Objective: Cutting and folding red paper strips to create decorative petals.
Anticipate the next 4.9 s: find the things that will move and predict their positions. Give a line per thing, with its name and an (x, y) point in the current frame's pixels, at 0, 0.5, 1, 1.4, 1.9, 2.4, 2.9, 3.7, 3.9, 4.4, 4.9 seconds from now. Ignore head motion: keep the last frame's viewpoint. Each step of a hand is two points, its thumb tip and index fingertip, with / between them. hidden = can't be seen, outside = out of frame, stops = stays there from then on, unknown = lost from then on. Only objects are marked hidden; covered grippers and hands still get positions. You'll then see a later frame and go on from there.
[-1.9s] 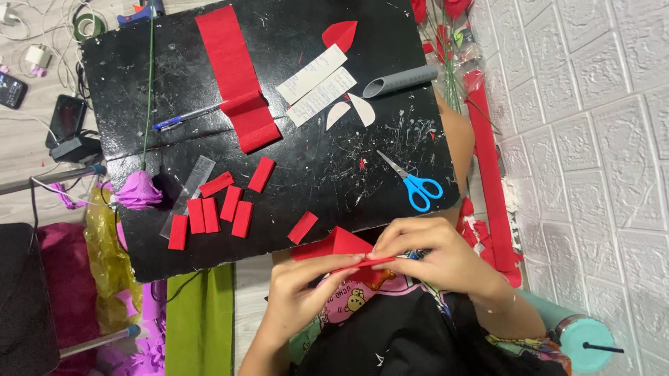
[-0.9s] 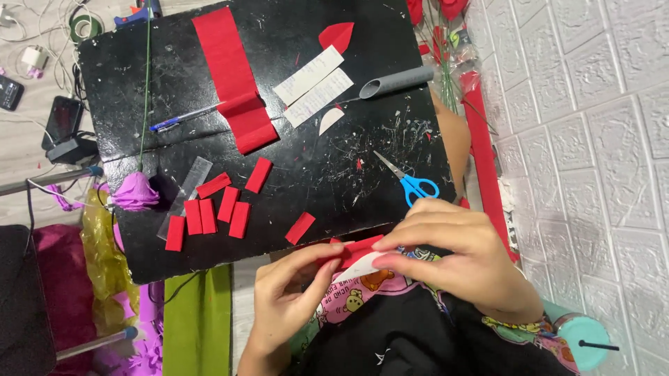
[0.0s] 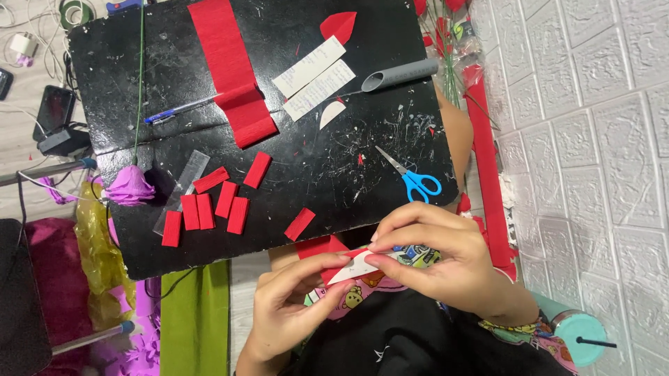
long red crepe paper strip: (332, 256) (346, 263) (341, 261) (340, 260) (346, 257) (350, 247) (361, 236) (365, 257) stops
white half-petal paper template: (354, 269) (361, 274) (363, 271) (361, 270) (382, 153) (376, 140) stops
left hand: (347, 291)/(343, 262) (344, 292)/(332, 253) (329, 281)/(327, 248) (328, 281)/(326, 248) (320, 264)/(330, 248) (340, 259)/(336, 228) (343, 266)/(342, 236) (345, 274)/(343, 244) (347, 279)/(345, 246) (344, 282)/(340, 243) (328, 264)/(338, 236)
right hand: (375, 265)/(375, 250) (378, 284)/(380, 246) (379, 282)/(380, 243) (379, 282)/(378, 242) (387, 173)/(393, 143) (379, 244)/(373, 212) (386, 223)/(386, 216) (390, 249)/(388, 232) (388, 249)/(390, 227) (390, 259)/(377, 252) (388, 264)/(390, 241)

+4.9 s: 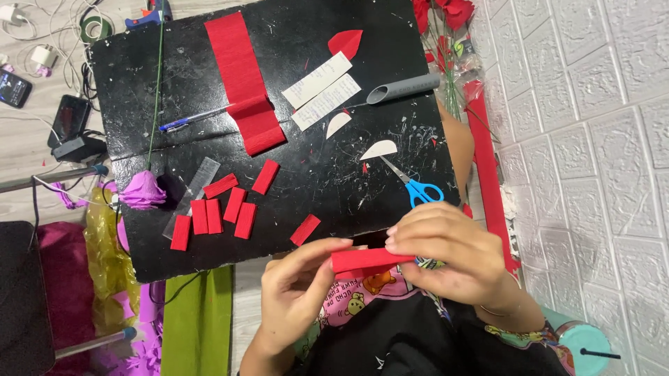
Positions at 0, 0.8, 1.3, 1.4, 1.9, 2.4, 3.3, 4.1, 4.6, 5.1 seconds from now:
long red crepe paper strip: (366, 260) (355, 260) (359, 258) (359, 260) (352, 267) (355, 253) (353, 267) (400, 239) (370, 223) (398, 189)
blue-handled scissors: (413, 186) (413, 186) (413, 186) (413, 186) (413, 186) (413, 186) (413, 186) (413, 186) (413, 186) (425, 195)
left hand: (333, 269)/(343, 242) (333, 265)/(329, 232) (336, 265)/(346, 245) (335, 264)/(344, 245) (317, 271)/(333, 235) (336, 266)/(337, 232) (336, 280)/(334, 235) (364, 253)/(368, 239) (371, 231)/(371, 213) (386, 176)/(380, 164)
right hand: (392, 269)/(394, 246) (384, 255)/(376, 262) (389, 265)/(388, 241) (387, 268)/(388, 248) (387, 266)/(381, 272) (387, 260)/(378, 241) (381, 277)/(377, 272) (390, 266)/(389, 204) (351, 244)/(372, 190) (436, 212)/(441, 202)

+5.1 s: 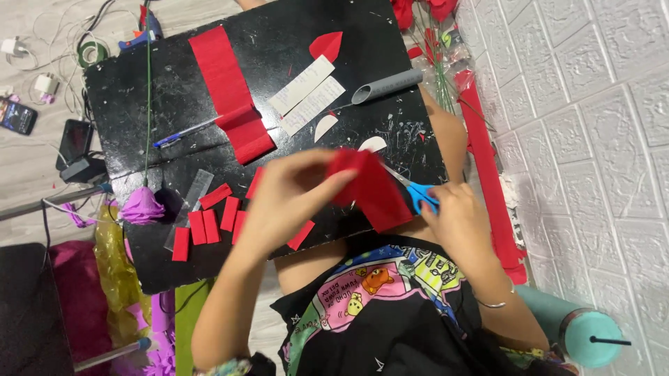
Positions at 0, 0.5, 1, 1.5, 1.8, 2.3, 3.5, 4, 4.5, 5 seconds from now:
long red crepe paper strip: (371, 188) (378, 167) (361, 180) (362, 178) (363, 177) (361, 177) (363, 179) stops
blue-handled scissors: (414, 190) (431, 251) (331, 254) (328, 251) (327, 250) (327, 250) (323, 245) stops
left hand: (357, 176)/(353, 164) (320, 172)/(321, 169) (299, 211)/(295, 204) (297, 211)/(292, 204) (296, 211)/(292, 204) (295, 210)/(290, 203) (300, 219)/(295, 210) stops
right hand: (426, 207)/(431, 196) (432, 263)/(419, 225) (332, 270)/(331, 265) (327, 266)/(329, 262) (325, 266)/(329, 264) (325, 266)/(330, 265) (318, 259)/(325, 258) (318, 258)/(325, 258) (317, 260)/(327, 262) (316, 254)/(325, 259)

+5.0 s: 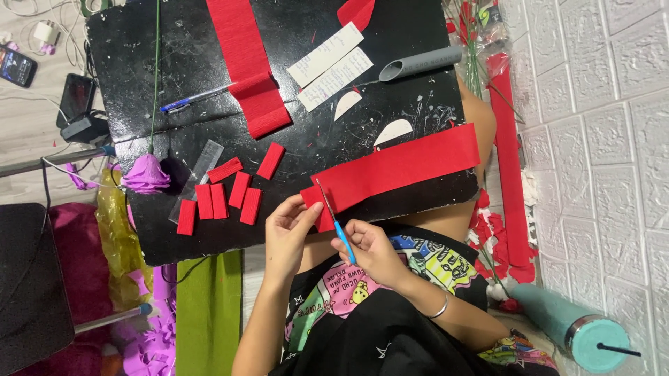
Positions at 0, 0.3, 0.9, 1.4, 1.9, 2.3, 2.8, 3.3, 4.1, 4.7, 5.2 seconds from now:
long red crepe paper strip: (397, 167) (397, 167) (397, 167) (394, 160) (306, 209) (335, 319) (206, 180) (198, 218) (259, 206) (269, 213) (281, 209)
blue-handled scissors: (339, 229) (358, 227) (396, 208) (383, 246) (454, 173) (410, 187) (416, 176) stops
folded red paper rectangle: (318, 208) (282, 194) (329, 125) stops
left hand: (322, 206)/(317, 194) (287, 195)/(275, 179) (331, 127)/(328, 116) (330, 189)/(312, 181) (226, 248)/(185, 255) (269, 297)/(256, 296) (161, 192)/(148, 188) (158, 243)/(144, 220) (193, 257)/(193, 241) (149, 239)/(157, 247) (143, 233)/(153, 240)
right hand: (333, 241)/(341, 247) (352, 244)/(360, 244) (388, 221)/(396, 226) (380, 264)/(385, 252) (446, 195)/(465, 174) (400, 214)/(394, 187) (338, 220)/(350, 155) (310, 142)/(260, 150) (309, 142)/(291, 156) (371, 156)/(377, 176) (403, 149)/(409, 172)

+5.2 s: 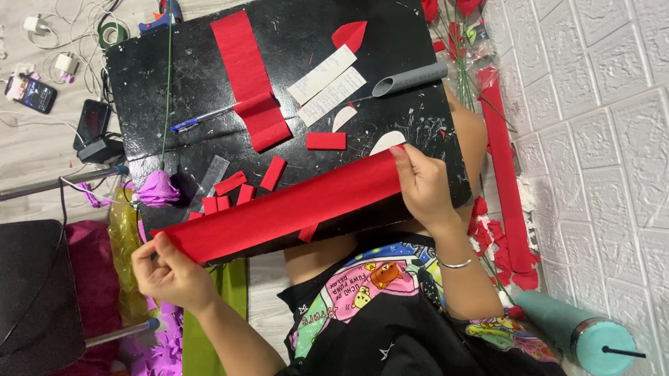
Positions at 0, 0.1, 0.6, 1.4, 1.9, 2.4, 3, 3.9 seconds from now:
long red crepe paper strip: (284, 210) (299, 212) (344, 251) (351, 270) (354, 259) (359, 263) (353, 246) (357, 253)
left hand: (157, 235)/(165, 244) (190, 230)/(190, 235) (322, 267)/(323, 238) (343, 291)/(337, 253) (348, 274)/(344, 249) (350, 267)/(352, 254) (336, 257)/(348, 220) (340, 256)/(338, 208)
right hand: (395, 152)/(402, 173) (394, 161)/(402, 175) (364, 254)/(355, 236) (396, 272)/(369, 266) (377, 266)/(371, 247) (374, 265)/(371, 251) (386, 265)/(376, 247) (391, 269)/(375, 256)

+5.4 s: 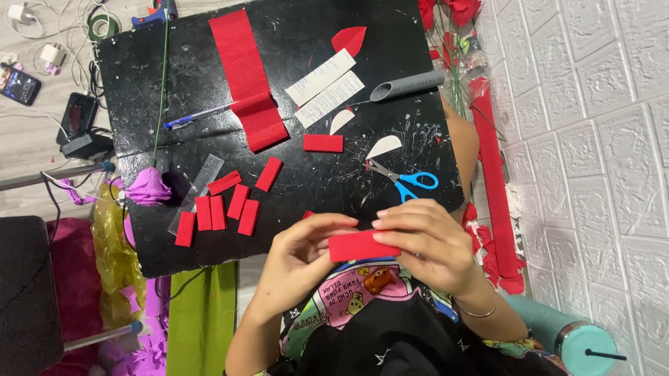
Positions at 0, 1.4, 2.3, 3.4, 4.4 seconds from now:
long red crepe paper strip: (363, 245) (362, 253) (360, 263) (359, 241) (395, 195)
blue-handled scissors: (400, 180) (400, 180) (400, 180) (400, 180) (443, 211)
left hand: (342, 255)/(349, 224) (349, 290)/(349, 223) (341, 249)/(360, 232) (357, 249)/(357, 244) (363, 199)/(355, 183)
right hand: (384, 250)/(378, 237) (384, 264)/(378, 257) (388, 259)/(382, 245) (376, 248)/(369, 239) (444, 229)/(458, 215)

